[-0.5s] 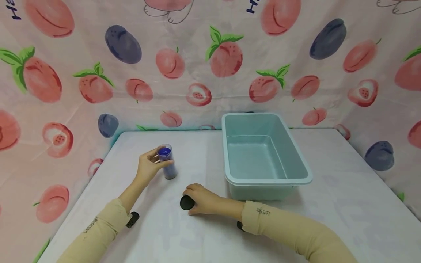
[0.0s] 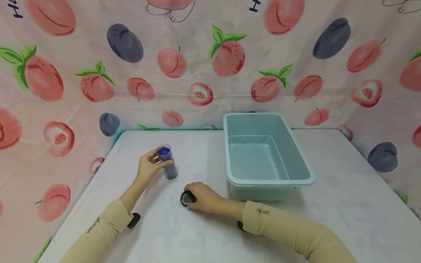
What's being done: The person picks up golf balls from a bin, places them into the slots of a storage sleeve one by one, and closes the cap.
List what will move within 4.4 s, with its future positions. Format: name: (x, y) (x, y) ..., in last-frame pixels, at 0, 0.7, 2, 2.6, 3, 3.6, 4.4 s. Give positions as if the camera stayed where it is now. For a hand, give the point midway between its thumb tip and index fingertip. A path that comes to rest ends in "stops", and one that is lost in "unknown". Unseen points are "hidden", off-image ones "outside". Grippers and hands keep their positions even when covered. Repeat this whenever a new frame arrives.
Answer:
round black cap: (187, 198) (189, 187) (174, 159) (165, 142) (160, 141) (161, 145) (159, 150)
right hand: (187, 199) (186, 188) (170, 161) (163, 144) (157, 143) (159, 147) (162, 153)

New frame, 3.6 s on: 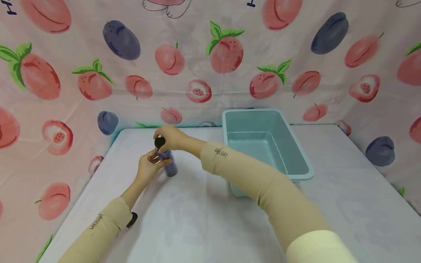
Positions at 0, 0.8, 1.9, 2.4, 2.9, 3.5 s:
left hand: (169, 153) (169, 155) (163, 151) (163, 156) stops
right hand: (158, 145) (161, 150) (172, 150) (173, 151) (176, 153) (201, 152)

